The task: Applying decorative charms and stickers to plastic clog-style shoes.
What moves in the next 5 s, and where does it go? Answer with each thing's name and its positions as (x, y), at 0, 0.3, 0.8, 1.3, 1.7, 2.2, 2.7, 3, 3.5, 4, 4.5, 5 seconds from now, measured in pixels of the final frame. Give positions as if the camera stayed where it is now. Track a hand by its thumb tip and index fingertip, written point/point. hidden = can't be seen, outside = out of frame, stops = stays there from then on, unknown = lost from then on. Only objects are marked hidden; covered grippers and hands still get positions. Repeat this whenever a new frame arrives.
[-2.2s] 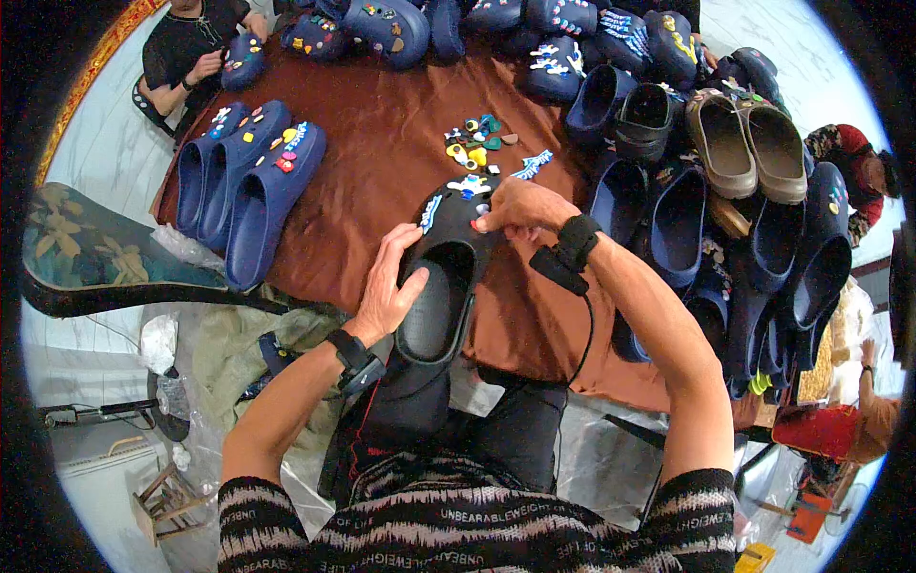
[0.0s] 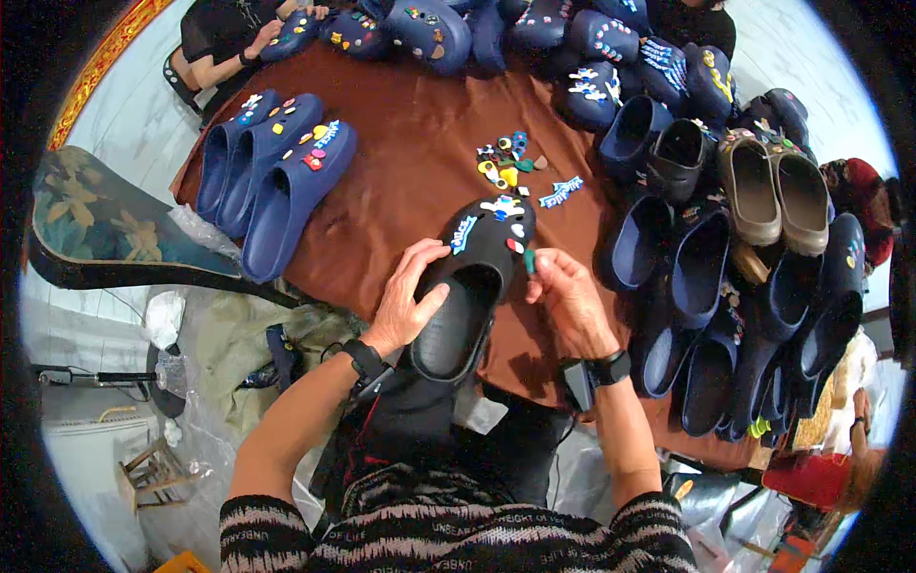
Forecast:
green charm: (530, 261) (515, 258) (513, 259) (512, 256) (508, 255) (496, 254) (511, 254) (517, 251) (514, 248) (499, 253) (498, 252) (516, 247)
left hand: (447, 290)/(445, 251) (446, 285)/(445, 245) (446, 285)/(445, 246) (448, 285)/(446, 243) (444, 278)/(452, 245) (446, 275)/(452, 244) (435, 258)/(450, 239) (468, 254)/(484, 237) stops
right hand: (544, 249)/(534, 254) (526, 251)/(521, 256) (520, 255)/(522, 264) (515, 252)/(530, 265) (509, 254)/(536, 267) (497, 255)/(520, 266) (517, 258)/(519, 254) (515, 260)/(514, 253) (515, 261)/(512, 258) (516, 286)/(506, 247) (512, 287)/(504, 254) (522, 257)/(512, 250)

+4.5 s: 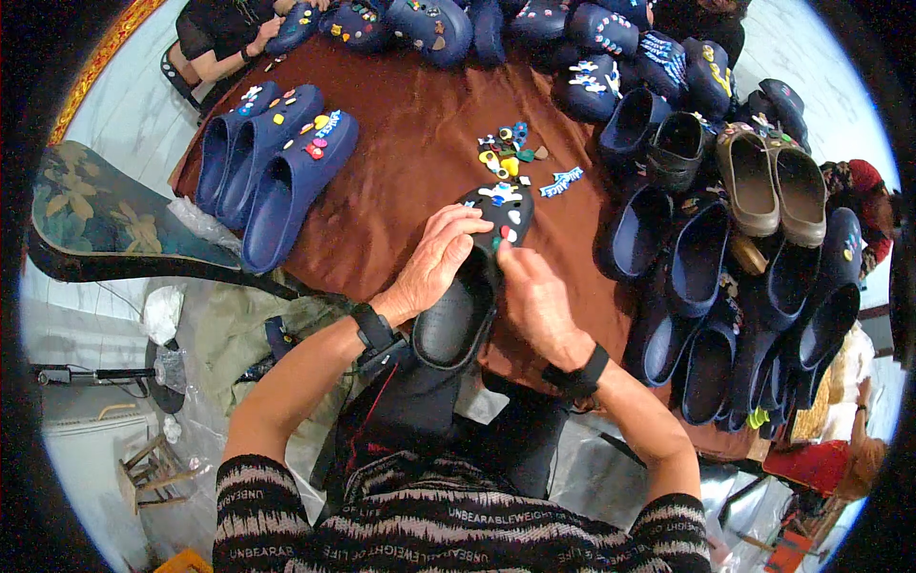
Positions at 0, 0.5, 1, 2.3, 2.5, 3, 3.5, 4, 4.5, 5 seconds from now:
green charm: (498, 244) (516, 240) (519, 260) (507, 254) (514, 248) stops
right hand: (512, 279)/(504, 246) (522, 249)/(512, 242) (523, 260)/(523, 254) (514, 255)/(517, 225) (513, 254)/(516, 227) (539, 241)/(535, 222) (536, 233)/(522, 212) (535, 236)/(523, 216) (550, 182)/(542, 177) (509, 171)/(509, 161)

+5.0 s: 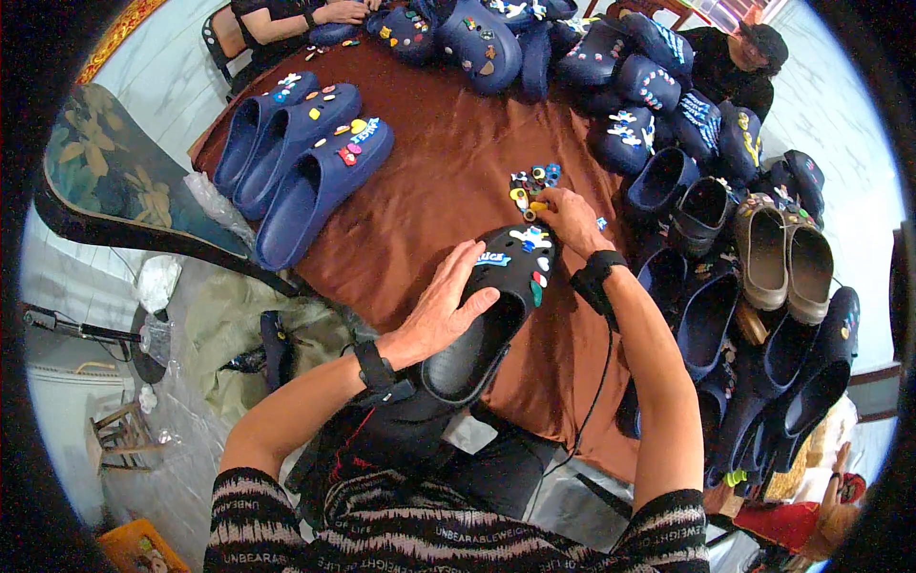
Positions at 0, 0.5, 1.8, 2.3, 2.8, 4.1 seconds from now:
yellow heart charm: (538, 206) (524, 210) (508, 249) (506, 242) (501, 246) (497, 238)
right hand: (537, 211)/(538, 200) (529, 213)/(526, 213) (514, 248)/(528, 234) (520, 243)/(516, 239) (528, 260)/(508, 252) (509, 243)/(506, 236)

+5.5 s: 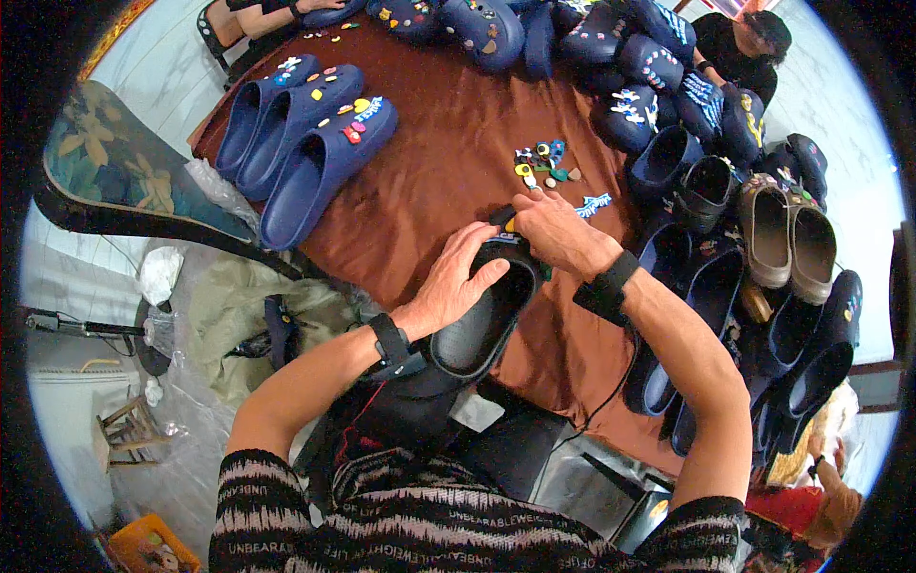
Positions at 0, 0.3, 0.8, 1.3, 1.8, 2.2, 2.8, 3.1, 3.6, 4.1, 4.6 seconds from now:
right hand: (528, 238)/(524, 235) (524, 224)/(520, 222) (522, 214)/(516, 210) (526, 220)/(524, 220) (537, 239)/(526, 234) (524, 222)/(521, 219) (516, 227)/(523, 215) (533, 231)/(526, 229) (542, 235)/(522, 229) (591, 243)/(582, 231) (562, 291)/(561, 268)

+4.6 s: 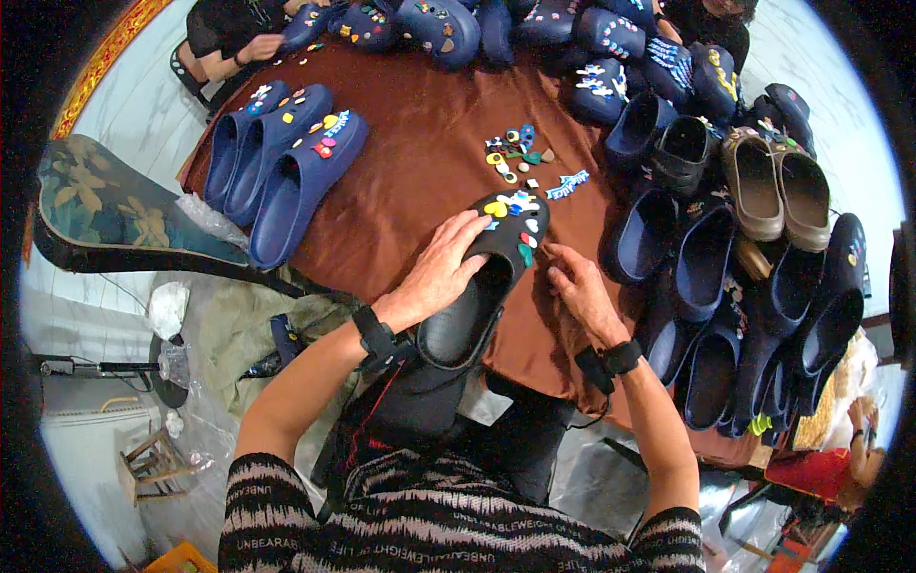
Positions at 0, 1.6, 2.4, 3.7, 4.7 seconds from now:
right hand: (551, 272)/(548, 250) (539, 179)/(538, 182) (530, 165)/(524, 156) (536, 203)/(538, 201) (532, 215)/(537, 214)

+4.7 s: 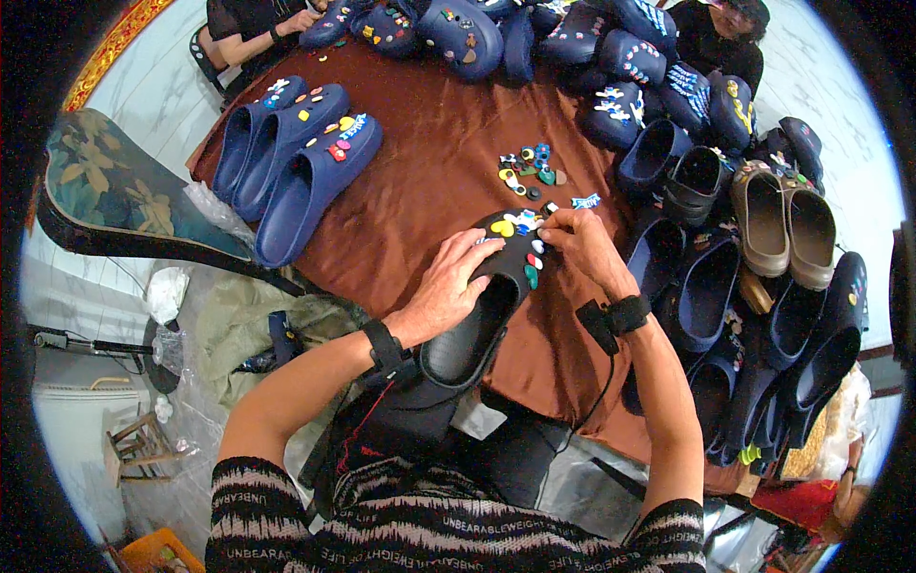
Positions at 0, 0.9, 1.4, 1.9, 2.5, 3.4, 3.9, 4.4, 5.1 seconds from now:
small round black charm: (534, 193) (534, 193) hidden hidden hidden (545, 235) stops
right hand: (543, 236)/(548, 236) (552, 206)/(558, 201) (517, 180)/(518, 170) (547, 177)/(553, 176) (533, 186)/(527, 175) (549, 241)/(546, 240) (550, 236)/(546, 235) (546, 225)/(546, 224) (543, 226)/(554, 231)

